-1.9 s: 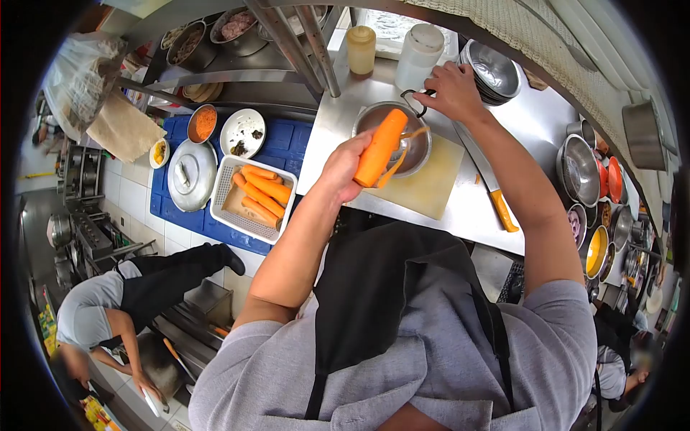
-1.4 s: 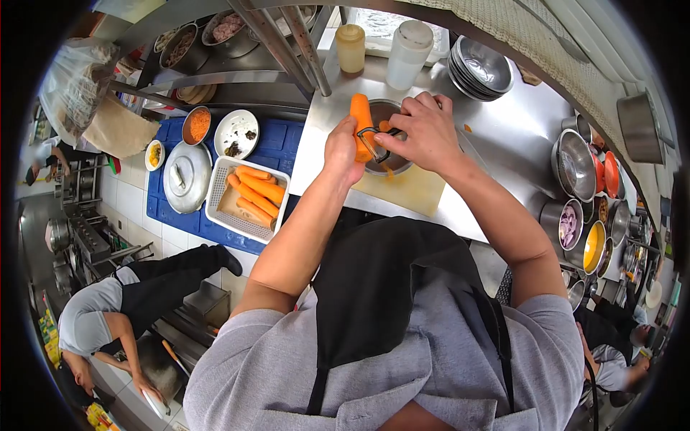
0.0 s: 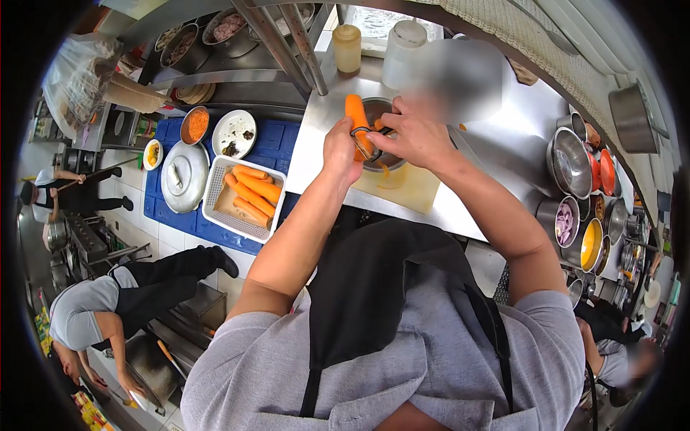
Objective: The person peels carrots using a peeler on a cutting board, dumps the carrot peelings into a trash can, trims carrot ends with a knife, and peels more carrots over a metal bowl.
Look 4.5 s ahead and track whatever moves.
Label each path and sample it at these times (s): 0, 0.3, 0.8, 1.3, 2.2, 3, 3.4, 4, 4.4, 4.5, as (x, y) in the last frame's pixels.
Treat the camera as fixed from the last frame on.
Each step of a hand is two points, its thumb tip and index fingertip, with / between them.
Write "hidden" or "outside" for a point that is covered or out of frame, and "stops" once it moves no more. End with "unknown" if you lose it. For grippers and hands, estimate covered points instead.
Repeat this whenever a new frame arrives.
large peeled carrot: (358, 126) (362, 135) (348, 125) (361, 135) (355, 125) (351, 123) (362, 140) (354, 124) (362, 138) (364, 137)
black vegetable peeler: (370, 140) (375, 125) (374, 130) (375, 123) (364, 138) (367, 136) (385, 98) (370, 138) (397, 95) (402, 95)
left hand: (345, 115)/(359, 115) (349, 125)/(366, 126) (335, 113)/(351, 115) (349, 125)/(366, 128) (341, 117)/(358, 117) (335, 114)/(352, 113) (347, 129)/(365, 134) (341, 113)/(356, 114) (349, 125)/(367, 130) (350, 123)/(367, 128)
right hand: (373, 140)/(390, 129) (378, 125)/(390, 114) (375, 124)/(390, 116) (374, 122)/(386, 109) (367, 135)/(379, 123) (371, 134)/(386, 126) (384, 98)/(396, 88) (374, 139)/(388, 127) (392, 94)/(407, 89) (401, 92)/(415, 89)

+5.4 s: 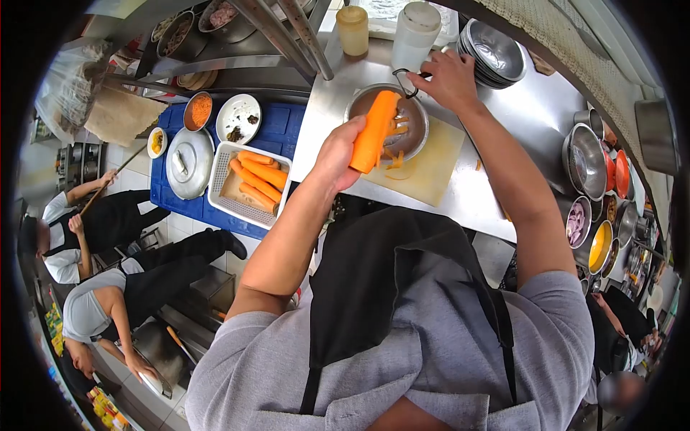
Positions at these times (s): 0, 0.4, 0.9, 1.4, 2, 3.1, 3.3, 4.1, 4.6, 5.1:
large peeled carrot: (375, 131) (361, 116) (365, 132) (364, 117) (356, 113) (359, 122) (359, 117) (359, 122) (371, 132) (355, 116)
black vegetable peeler: (411, 80) (375, 134) (412, 83) (376, 139) (393, 114) (409, 98) (379, 136) (397, 113) (392, 104) (376, 121)
left hand: (357, 116)/(376, 121) (345, 107)/(363, 104) (351, 115)/(370, 121) (349, 108)/(364, 106) (342, 100)/(358, 101) (346, 111)/(364, 117) (341, 108)/(359, 107) (346, 110)/(363, 112) (353, 117)/(373, 120) (340, 104)/(358, 104)
right hand: (411, 78)/(427, 76) (382, 133)/(397, 124) (412, 80)/(428, 79) (379, 136)/(394, 128) (389, 117)/(405, 110) (403, 95)/(420, 91) (381, 136)/(398, 126) (392, 111)/(409, 104) (388, 105)/(402, 94) (384, 125)/(400, 116)

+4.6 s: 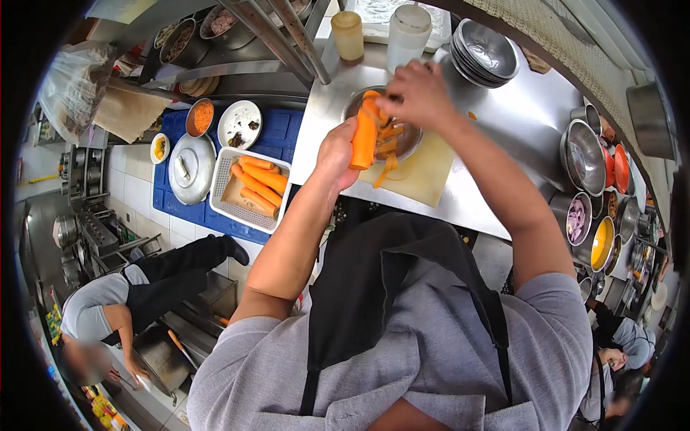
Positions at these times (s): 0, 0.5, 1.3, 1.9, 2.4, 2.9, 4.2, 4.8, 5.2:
large peeled carrot: (365, 131) (351, 117) (352, 116) (364, 138) (316, 124) (339, 102) stops
black vegetable peeler: (385, 103) (369, 119) (390, 116) (396, 87) (454, 114) (448, 159) (453, 136) stops
left hand: (348, 117)/(367, 120) (335, 106)/(353, 106) (336, 105)/(355, 107) (350, 126)/(369, 129) (324, 127)/(315, 119) (332, 124)/(324, 114) (367, 136)/(354, 117) (395, 194)/(393, 175) (387, 149)/(382, 135)
right hand: (381, 104)/(396, 94) (377, 124)/(392, 114) (383, 115)/(400, 106) (396, 84)/(411, 77) (451, 133)/(447, 128) (452, 180)/(456, 161) (462, 178)/(464, 159) (430, 186)/(426, 177) (412, 190)/(407, 182)

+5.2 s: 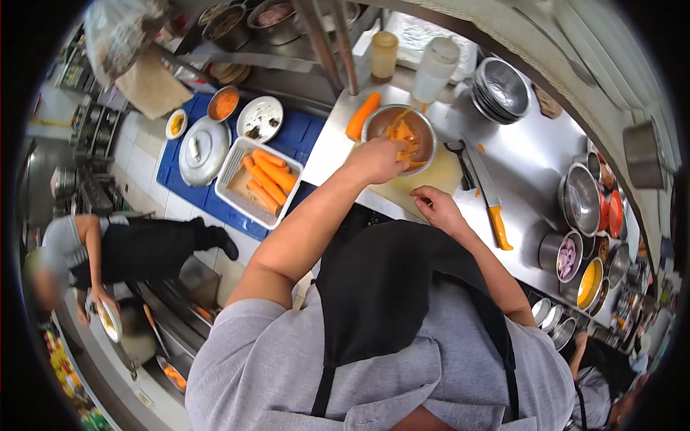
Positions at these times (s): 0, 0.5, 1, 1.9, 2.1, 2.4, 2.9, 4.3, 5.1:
round white bowl of curry: (109, 320) (109, 320) (109, 320) (136, 264) (126, 284) (120, 306) (284, 339) (475, 346) (451, 333)
left hand: (403, 159)/(400, 147) (281, 175)/(278, 171) (263, 205)/(257, 202) (182, 226)/(177, 233) (186, 241)/(176, 242) (190, 277)/(175, 263) (307, 291)/(309, 252) (440, 273)/(443, 260) (509, 248)/(511, 223)
right hand: (418, 202)/(414, 195) (404, 213)/(397, 208) (365, 205)/(355, 201) (381, 260)/(377, 255) (366, 276)/(363, 270) (347, 281)/(346, 274) (363, 293)/(363, 287) (436, 317)/(436, 315) (414, 326)/(418, 323)

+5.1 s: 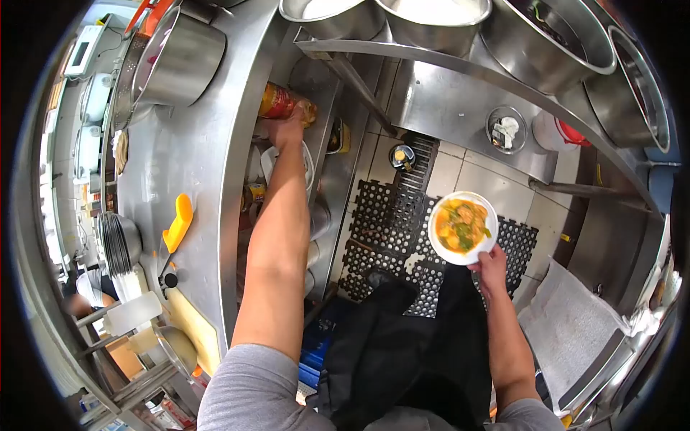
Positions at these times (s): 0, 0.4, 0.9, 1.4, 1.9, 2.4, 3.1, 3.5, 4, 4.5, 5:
round white bowl of curry: (463, 227) (496, 240) (473, 224) (443, 202) (380, 152) hidden hidden hidden hidden hidden hidden
square white dish of dark food: (289, 164) (289, 164) (289, 164) (289, 164) (294, 174) (331, 328) (132, 257) (129, 213) (144, 207) stops
red and yellow packet: (286, 105) (289, 72) (292, 79) (292, 79) hidden hidden hidden hidden hidden hidden hidden
small dark piece of food: hidden hidden hidden hidden hidden hidden hidden hidden hidden (140, 211) (67, 280)
left hand: (299, 104)/(267, 116) (297, 75)/(270, 80) (257, 101)/(253, 102) (303, 183)/(304, 183) (305, 189)/(296, 184) (331, 347)/(320, 325) (140, 285)/(140, 271) (123, 241)/(122, 234) (133, 230)/(132, 221) (140, 231)/(143, 222) (70, 290)/(67, 280)
right hand: (480, 253)/(479, 241) (507, 266)/(507, 254) (493, 249)/(490, 237) (468, 226)/(464, 214) (410, 171)/(405, 164) (303, 147)/(308, 145) (362, 293)/(375, 290) (358, 239)/(373, 237) (233, 249)/(242, 239) (211, 255)/(220, 242) (173, 258)/(183, 245)

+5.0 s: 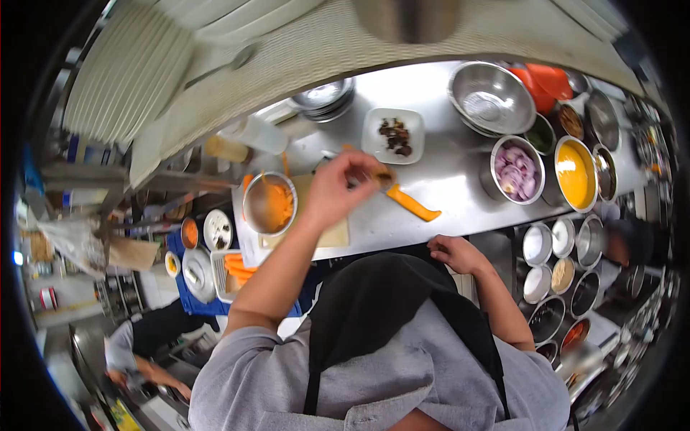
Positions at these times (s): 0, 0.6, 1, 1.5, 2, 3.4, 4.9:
large peeled carrot: (247, 183) (247, 183) (247, 183) (251, 193) (236, 293) (248, 294) (248, 294)
metal bowl of carrot peelings: (270, 203) (270, 203) (274, 195) (274, 177) stops
short carrot: hidden (228, 268) (228, 268) (228, 268) (228, 268) (213, 278) (228, 277)
left hand: (378, 186)/(374, 167) (156, 355)/(162, 356) (234, 279)/(230, 275) (248, 211)/(230, 199) (234, 300)/(231, 298) (218, 277)/(212, 279) (242, 276)/(234, 273)
right hand: (433, 254)/(433, 247) (311, 224)/(313, 220) (286, 202)/(294, 201) (284, 219)/(285, 231) (269, 257)/(275, 260) (339, 291)/(343, 290) (309, 261)/(312, 261)

